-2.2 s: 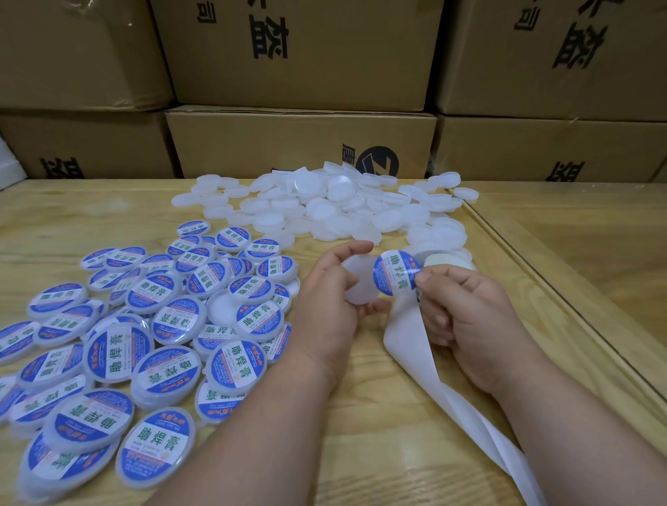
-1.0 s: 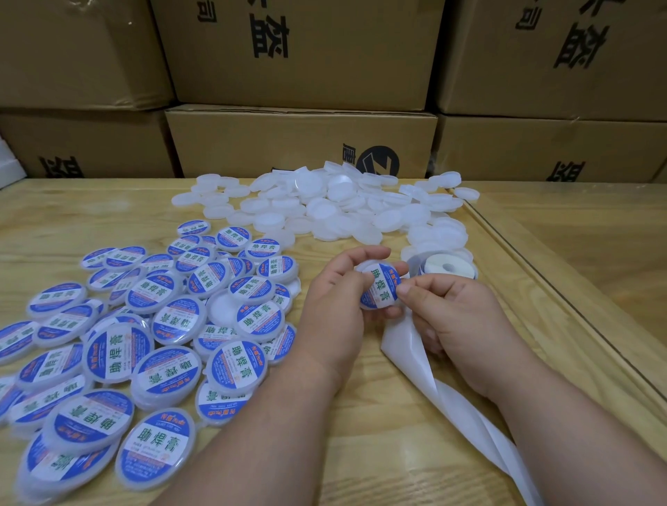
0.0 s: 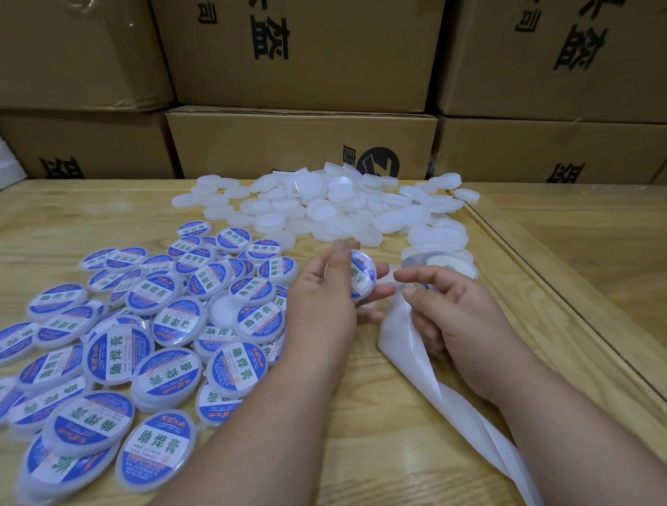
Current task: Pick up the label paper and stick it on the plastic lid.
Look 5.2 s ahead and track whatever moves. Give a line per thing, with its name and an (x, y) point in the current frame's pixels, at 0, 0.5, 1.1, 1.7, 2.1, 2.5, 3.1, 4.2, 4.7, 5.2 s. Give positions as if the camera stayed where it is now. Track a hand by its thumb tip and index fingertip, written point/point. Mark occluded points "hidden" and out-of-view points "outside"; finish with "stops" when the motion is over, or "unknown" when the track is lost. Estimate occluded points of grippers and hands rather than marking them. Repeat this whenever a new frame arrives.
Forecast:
translucent round plastic lid: (359, 275) (339, 262) (307, 248) (252, 284) stops
round blue label sticker: (360, 275) (339, 262) (307, 247) (252, 282) stops
round blue label sticker: hidden hidden hidden hidden hidden hidden hidden (420, 260) (419, 273) (410, 280)
left hand: (344, 240)/(361, 244) (369, 260)/(341, 245) (339, 241)/(350, 240) (371, 288)/(386, 258) (377, 300)/(382, 275) (383, 306)/(380, 279) (367, 295)/(407, 278) (396, 281)/(399, 254) (403, 285)/(409, 277) (400, 283)/(412, 287)
right hand: (402, 289)/(392, 279) (405, 290)/(392, 288) (414, 285)/(415, 299) (419, 292)/(408, 290) (401, 291)/(409, 309) (413, 300)/(432, 319) (415, 302)/(432, 317) (414, 315)/(384, 287) (416, 295)/(404, 295) (405, 304)/(395, 292)

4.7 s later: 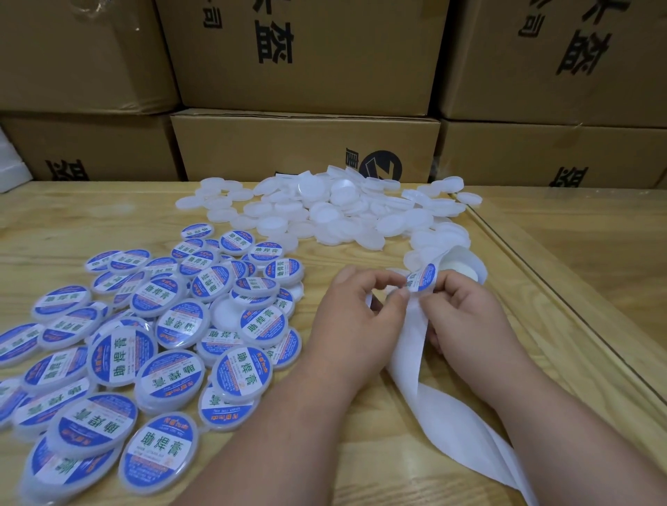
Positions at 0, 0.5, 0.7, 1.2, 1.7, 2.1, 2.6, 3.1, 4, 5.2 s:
translucent round plastic lid: (369, 299) (359, 295) (356, 293) (348, 290) (351, 283) (354, 278) (357, 272) (375, 285) (372, 284) (332, 262)
round blue label sticker: (422, 278) (413, 284) (392, 280) (394, 277) (401, 282) (400, 284) (422, 259) (381, 288) (374, 284) (333, 260)
label roll with white backing strip: (457, 269) (454, 269) (449, 267) (442, 267) stops
left hand: (406, 289)/(412, 281) (403, 287)/(414, 291) (379, 275)/(389, 260) (367, 272)/(388, 264) (377, 273)/(401, 274) (372, 282)/(386, 244) (363, 283)/(367, 253) (367, 285)/(387, 261) (363, 293)/(383, 259) (307, 241)/(360, 257)
right hand: (419, 299)/(407, 299) (407, 308)/(398, 296) (424, 312)/(412, 290) (421, 287)/(431, 272) (415, 285)/(417, 270) (410, 285)/(412, 286) (435, 273)/(432, 284) (398, 295)/(394, 311) (396, 295)/(384, 298) (413, 296)/(400, 297)

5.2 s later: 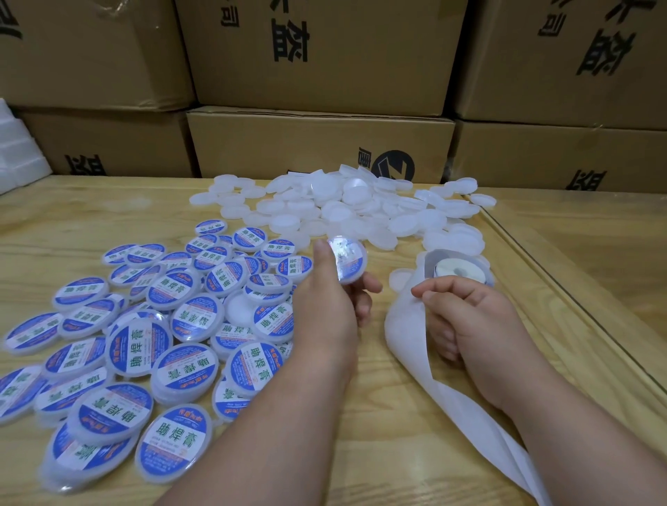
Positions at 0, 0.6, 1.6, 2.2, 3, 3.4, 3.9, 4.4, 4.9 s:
translucent round plastic lid: (346, 260) (295, 258) (272, 281) stops
round blue label sticker: (347, 259) (295, 258) (272, 279) stops
translucent round plastic lid: (402, 280) (402, 280) (407, 313) (351, 265) (384, 283) (409, 306) (373, 282) (382, 283) (361, 276)
round blue label sticker: hidden hidden hidden hidden hidden (445, 273) (433, 284) (424, 289) (396, 286)
left hand: (321, 239)/(374, 256) (316, 241)/(337, 242) (408, 318)/(411, 294) (328, 250)/(359, 249) (399, 291)/(403, 267) (419, 325)/(458, 305) (413, 277)/(405, 273) (424, 288)/(411, 264) (378, 280)/(388, 257)
right hand: (426, 297)/(413, 298) (429, 297)/(415, 294) (452, 311)/(450, 294) (451, 313)/(444, 297) (442, 308)/(438, 293) (445, 272)/(440, 298) (435, 302)/(426, 297) (419, 298)/(409, 297) (436, 306)/(416, 294)

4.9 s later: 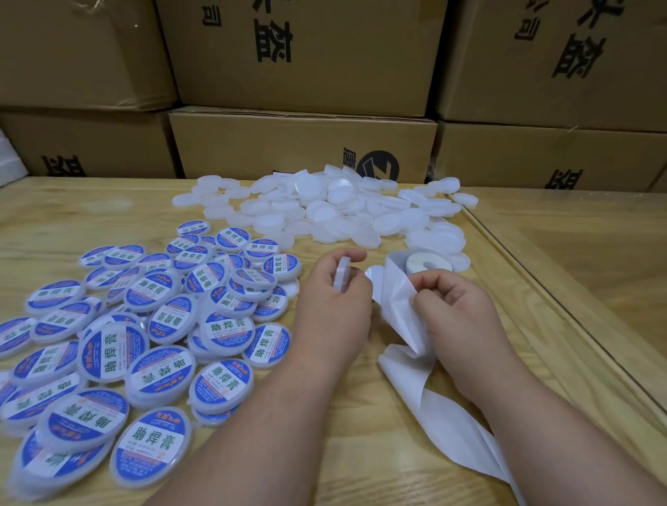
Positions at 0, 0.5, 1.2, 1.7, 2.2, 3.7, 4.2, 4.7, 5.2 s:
translucent round plastic lid: (342, 273) (327, 269) (340, 271) (348, 278) (362, 277) (366, 284) (348, 273) (327, 256) (295, 256)
round blue label sticker: (376, 283) (368, 272) (381, 282) (404, 264) (423, 256) (370, 285) (348, 272) (327, 255) (295, 255)
left hand: (359, 278)/(368, 254) (345, 280)/(360, 255) (357, 285)/(376, 263) (328, 262)/(360, 257) (358, 259)/(362, 249) (362, 281)/(378, 258) (375, 271)/(358, 243) (341, 237)/(346, 256) (291, 233)/(330, 248)
right hand: (415, 302)/(396, 290) (411, 289)/(407, 272) (398, 288)/(404, 285) (422, 282)/(423, 293) (435, 271)/(447, 285) (388, 294)/(383, 305) (402, 291)/(387, 292) (404, 292)/(392, 296) (402, 292)/(392, 297)

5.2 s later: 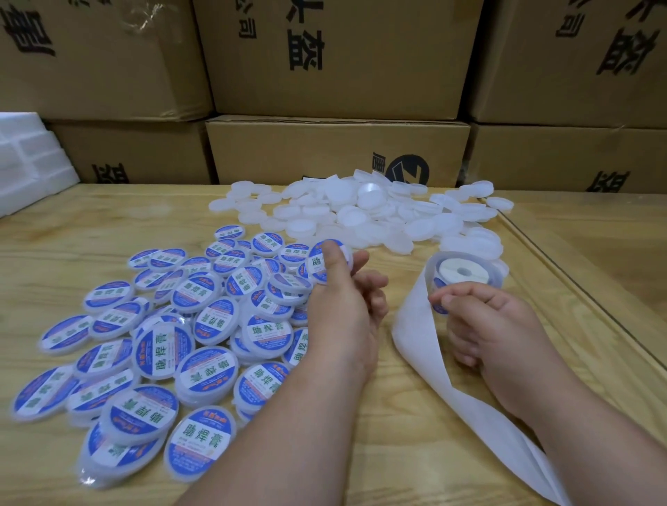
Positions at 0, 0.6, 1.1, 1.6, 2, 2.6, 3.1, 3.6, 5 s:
translucent round plastic lid: (329, 261) (309, 249) stops
round blue label sticker: (329, 260) (309, 247) stops
translucent round plastic lid: hidden hidden hidden hidden hidden hidden hidden (409, 294) (397, 303)
round blue label sticker: hidden hidden hidden hidden (446, 302) (444, 310) (444, 309) (452, 319) (446, 321)
handful of translucent plastic lids: hidden hidden hidden (365, 232) (365, 232) (365, 232) (378, 232) (375, 265) (375, 270)
left hand: (329, 239)/(367, 254) (373, 259)/(379, 245) (454, 308)/(479, 313) (443, 342)/(494, 351) (413, 307)/(443, 309) (419, 268)/(396, 225) (421, 237)/(397, 229) (430, 292)/(409, 276) (428, 314)/(413, 261)
right hand: (441, 300)/(431, 305) (447, 298)/(436, 301) (465, 270)/(458, 303) (443, 289)/(473, 337) (445, 314)/(448, 326) (453, 311)/(453, 320) (452, 309)/(456, 323) (461, 318)/(466, 334) (455, 329)/(453, 341)

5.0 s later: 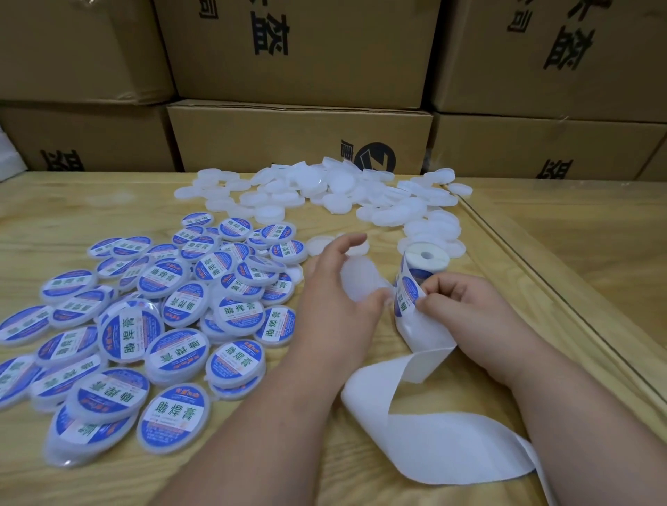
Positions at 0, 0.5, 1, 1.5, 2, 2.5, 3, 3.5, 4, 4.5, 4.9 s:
translucent round plastic lid: (361, 279) (364, 283) (372, 291) (374, 293) (329, 272) (357, 280) (347, 276) (317, 274) (393, 282) (378, 286) (380, 287)
round blue label sticker: (406, 294) (399, 289) (406, 287) (407, 293) (366, 266) (398, 280) (391, 276) (419, 248) (447, 238) (386, 282) (384, 283)
left hand: (389, 288)/(374, 239) (385, 274)/(394, 260) (398, 286)/(400, 276) (401, 288)/(403, 282) (347, 272)/(363, 256) (374, 278)/(395, 270) (372, 267)/(391, 269) (301, 256)/(319, 245) (385, 247)/(411, 254) (374, 260)/(389, 257) (373, 265)/(392, 258)
right hand: (414, 301)/(412, 311) (406, 297)/(407, 303) (410, 298)/(396, 297) (405, 297)/(400, 299) (434, 294)/(416, 285) (417, 282)/(416, 265) (408, 281)/(410, 280) (437, 267)/(438, 273) (455, 257)/(466, 272) (401, 286)/(410, 300) (408, 293)/(406, 298)

